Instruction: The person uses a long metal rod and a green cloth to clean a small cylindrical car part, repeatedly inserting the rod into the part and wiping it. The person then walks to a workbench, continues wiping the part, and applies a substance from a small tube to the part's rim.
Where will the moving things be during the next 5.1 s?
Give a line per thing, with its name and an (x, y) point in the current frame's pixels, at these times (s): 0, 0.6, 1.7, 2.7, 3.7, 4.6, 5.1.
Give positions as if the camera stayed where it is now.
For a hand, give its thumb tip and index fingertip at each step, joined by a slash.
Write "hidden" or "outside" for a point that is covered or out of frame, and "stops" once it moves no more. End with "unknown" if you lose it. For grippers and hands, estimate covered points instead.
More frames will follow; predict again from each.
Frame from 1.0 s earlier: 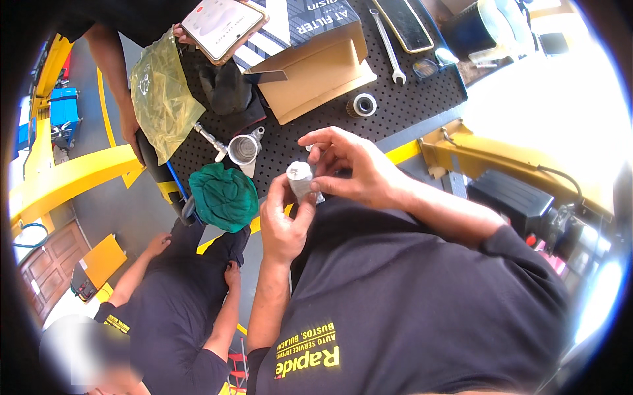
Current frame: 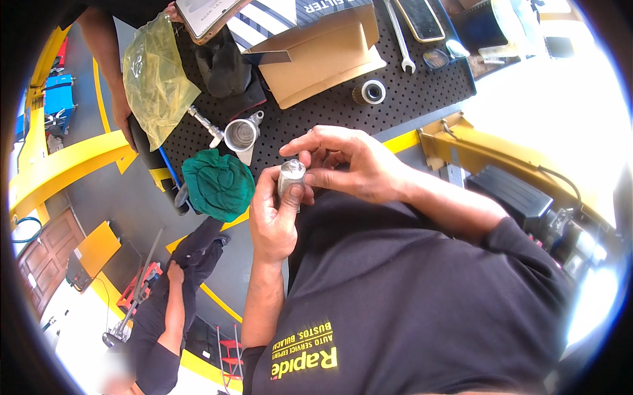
small silver squeeze tube: (291, 182) (292, 181) (285, 165) (277, 163) stops
cylindrical metal filter housing: (241, 135) (241, 135) (241, 135) (236, 143) (167, 210) (172, 214) (177, 218)
left hand: (298, 181)/(298, 175) (298, 182)/(300, 175) (292, 167)/(279, 157) (260, 141)/(229, 126) (189, 234)/(158, 165) (191, 240)/(166, 165) (187, 241)/(166, 166)
right hand: (312, 178)/(286, 153) (313, 181)/(290, 157) (317, 165)/(303, 140) (312, 153)/(290, 130) (180, 241)/(168, 168) (201, 265)/(169, 179) (209, 284)/(176, 188)

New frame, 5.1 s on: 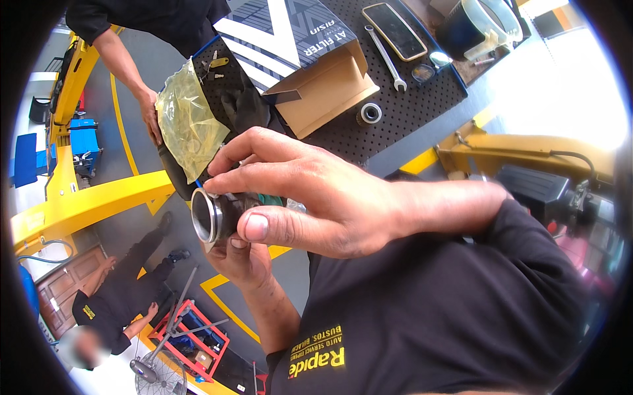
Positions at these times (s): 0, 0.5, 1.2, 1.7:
cylindrical metal filter housing: (222, 214) (225, 213) (234, 216) (236, 207)
left hand: (228, 236)/(208, 187) (241, 235)/(208, 191) (240, 251)/(216, 191) (254, 229)/(214, 183)
right hand: (247, 236)/(223, 189) (260, 256)/(235, 195) (252, 164)/(236, 186) (274, 167)/(245, 186)

